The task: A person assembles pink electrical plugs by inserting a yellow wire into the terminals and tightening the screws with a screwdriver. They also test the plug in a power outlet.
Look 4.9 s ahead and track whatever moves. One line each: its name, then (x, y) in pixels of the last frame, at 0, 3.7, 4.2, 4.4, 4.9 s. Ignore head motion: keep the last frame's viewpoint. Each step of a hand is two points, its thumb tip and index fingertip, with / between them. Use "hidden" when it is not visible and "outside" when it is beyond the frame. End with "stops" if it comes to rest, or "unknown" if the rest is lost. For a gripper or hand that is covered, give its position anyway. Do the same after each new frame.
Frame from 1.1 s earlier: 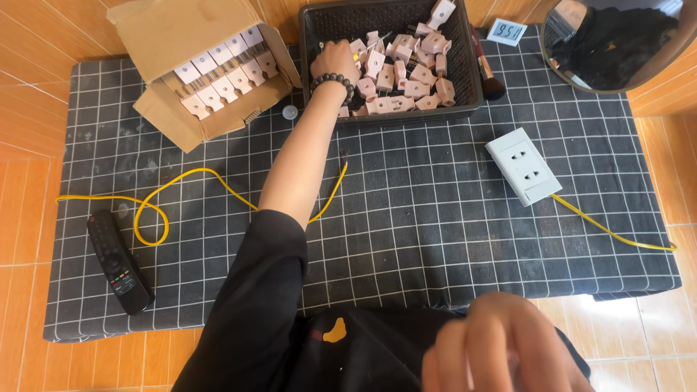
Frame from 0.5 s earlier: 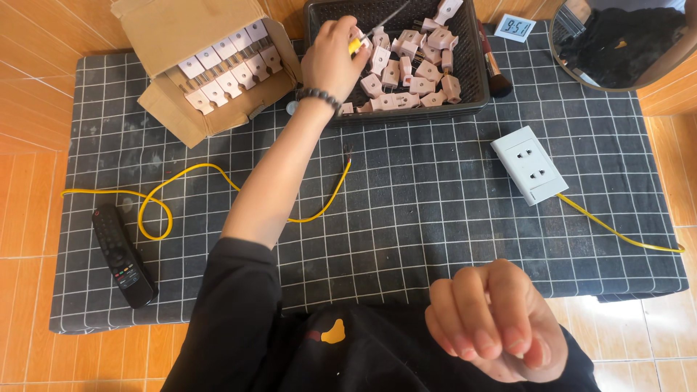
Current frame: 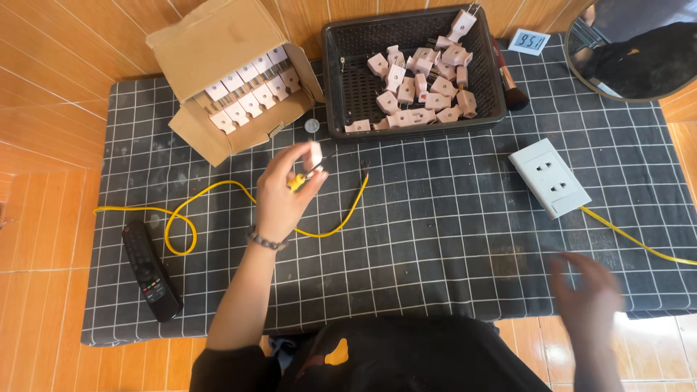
yellow-handled screwdriver: (302, 177) (370, 195) (372, 197) stops
pink plug body: (313, 156) (394, 190) stops
left hand: (322, 172)/(312, 146) (377, 194)/(375, 171) (378, 197)/(378, 174) stops
right hand: (549, 260)/(556, 252) outside unknown

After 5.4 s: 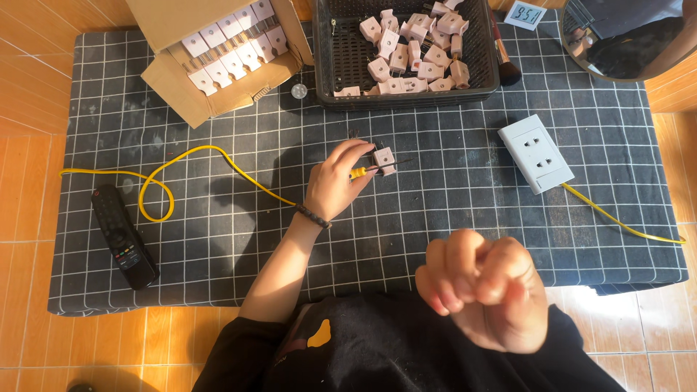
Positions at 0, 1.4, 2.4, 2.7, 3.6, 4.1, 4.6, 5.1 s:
yellow-handled screwdriver: (364, 171) (367, 180) (346, 143) (358, 155) (359, 153) (360, 152) (360, 150) (350, 154)
pink plug body: (384, 161) (385, 162) (390, 144) (416, 131) (418, 132) (412, 134) (412, 134) (406, 140)
left hand: (371, 171)/(372, 146) (375, 179)/(375, 158) (347, 148)/(347, 132) (357, 159)/(360, 143) (355, 160)/(357, 148) (355, 159)/(357, 148) (347, 160)/(362, 151) (338, 153)/(348, 147)
right hand: (518, 289)/(489, 304) (498, 300)/(500, 296) (384, 157)/(391, 136) (424, 136)/(404, 119) (413, 137)/(408, 123) (422, 135)/(408, 113) (418, 137)/(413, 114) (408, 144)/(406, 119)

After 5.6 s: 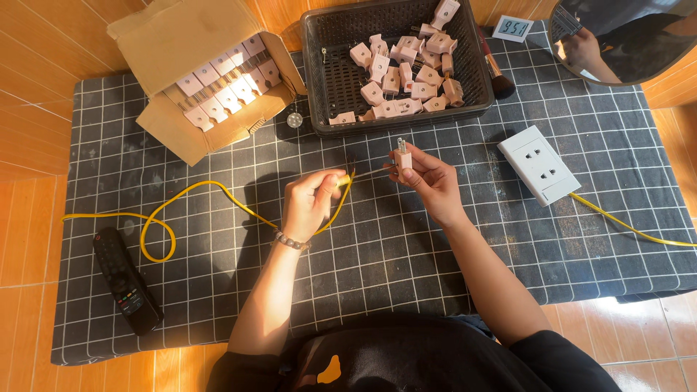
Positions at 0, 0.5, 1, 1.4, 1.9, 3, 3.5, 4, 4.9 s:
pink plug body: (403, 163) (403, 163) (404, 162) (402, 162) (402, 161) (402, 163) (402, 162) (401, 162) (387, 167)
left hand: (334, 177)/(343, 173) (327, 171)/(341, 180) (340, 186)/(342, 155) (338, 181)/(341, 161) (331, 175)/(341, 174) (346, 187)/(345, 160) (341, 181)/(344, 170) stops
right hand: (403, 171)/(402, 144) (401, 171)/(401, 143) (402, 172)/(404, 142) (400, 173)/(402, 144) (401, 172)/(402, 143) (398, 173)/(399, 145) (399, 173)/(400, 148) (397, 173)/(405, 148) (407, 165)/(421, 144)

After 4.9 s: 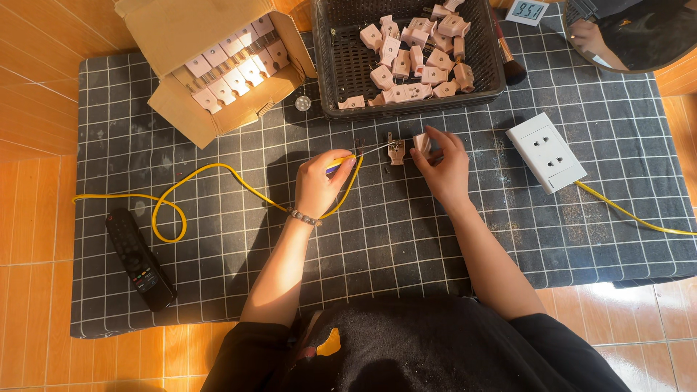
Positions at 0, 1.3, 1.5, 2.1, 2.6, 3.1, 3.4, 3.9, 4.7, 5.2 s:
yellow-handled screwdriver: (351, 159) (349, 156) (350, 157) (349, 157) (351, 159) (358, 163) (362, 166) stops
metal plug pin: hidden hidden hidden hidden (402, 145) (409, 147) (416, 149) (419, 148) (421, 154) (414, 155)
left hand: (351, 160)/(351, 154) (350, 161)/(348, 153) (351, 162)/(350, 154) (349, 161)/(348, 152) (350, 163)/(350, 154) (360, 167)/(360, 158) (362, 170)/(363, 160) (362, 170)/(362, 159) (364, 172)/(367, 165) (349, 163)/(358, 163)
right hand: (416, 149)/(430, 128) (402, 152)/(393, 146) (401, 152)/(395, 149) (394, 160)/(393, 153) (399, 158)/(403, 140) (425, 138)/(418, 138) (423, 139)/(420, 139) (431, 143)/(427, 138) (426, 151)/(423, 148) (413, 152)/(415, 150)

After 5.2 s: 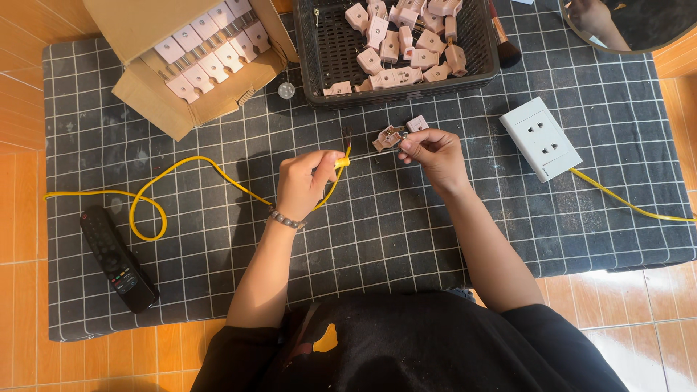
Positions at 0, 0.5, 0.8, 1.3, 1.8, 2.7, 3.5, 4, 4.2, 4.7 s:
yellow-handled screwdriver: (345, 161) (349, 162) (344, 155) (346, 156) (345, 157) (353, 165) (314, 159) (313, 159) (314, 160) (309, 137)
metal plug pin: (402, 145) (400, 145) (404, 145) (403, 145) (401, 144) (395, 158) hidden hidden hidden hidden
left hand: (333, 155)/(342, 155) (336, 154)/(345, 155) (342, 159)/(343, 150) (338, 160)/(349, 156) (344, 163)/(349, 147) (346, 161)/(349, 152) (294, 134)/(304, 132) (294, 134)/(305, 133) (295, 135)/(306, 134) (309, 142)/(309, 130)
right hand: (401, 142)/(403, 139) (401, 140)/(402, 139) (409, 137)/(409, 138) (406, 139)/(408, 138) (404, 139)/(406, 136) (391, 147)/(395, 145) (404, 142)/(403, 123) (395, 134)/(394, 125) (396, 131)/(398, 130) (418, 127)/(419, 121)

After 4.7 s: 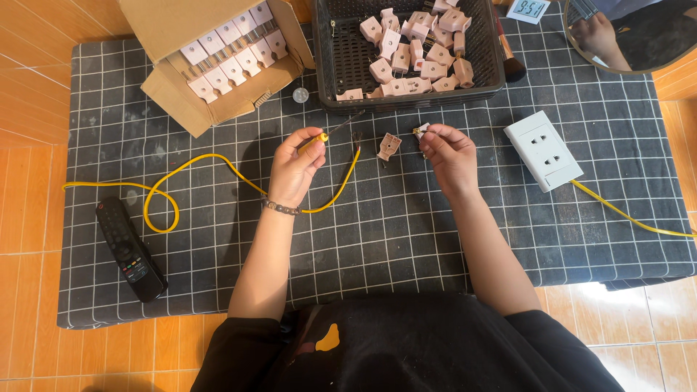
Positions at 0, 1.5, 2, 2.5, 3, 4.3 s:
yellow-handled screwdriver: (322, 137) (354, 158) stops
metal plug pin: (419, 131) (415, 146) (413, 149) (411, 146) stops
left hand: (322, 142)/(322, 130) (350, 162)/(353, 157) (351, 160)/(354, 158) (347, 156)/(352, 151) (354, 158)/(355, 148) (341, 152)/(349, 150)
right hand: (426, 132)/(427, 127) (423, 145)/(417, 143) (415, 146)/(413, 146) (411, 145)/(408, 145) stops

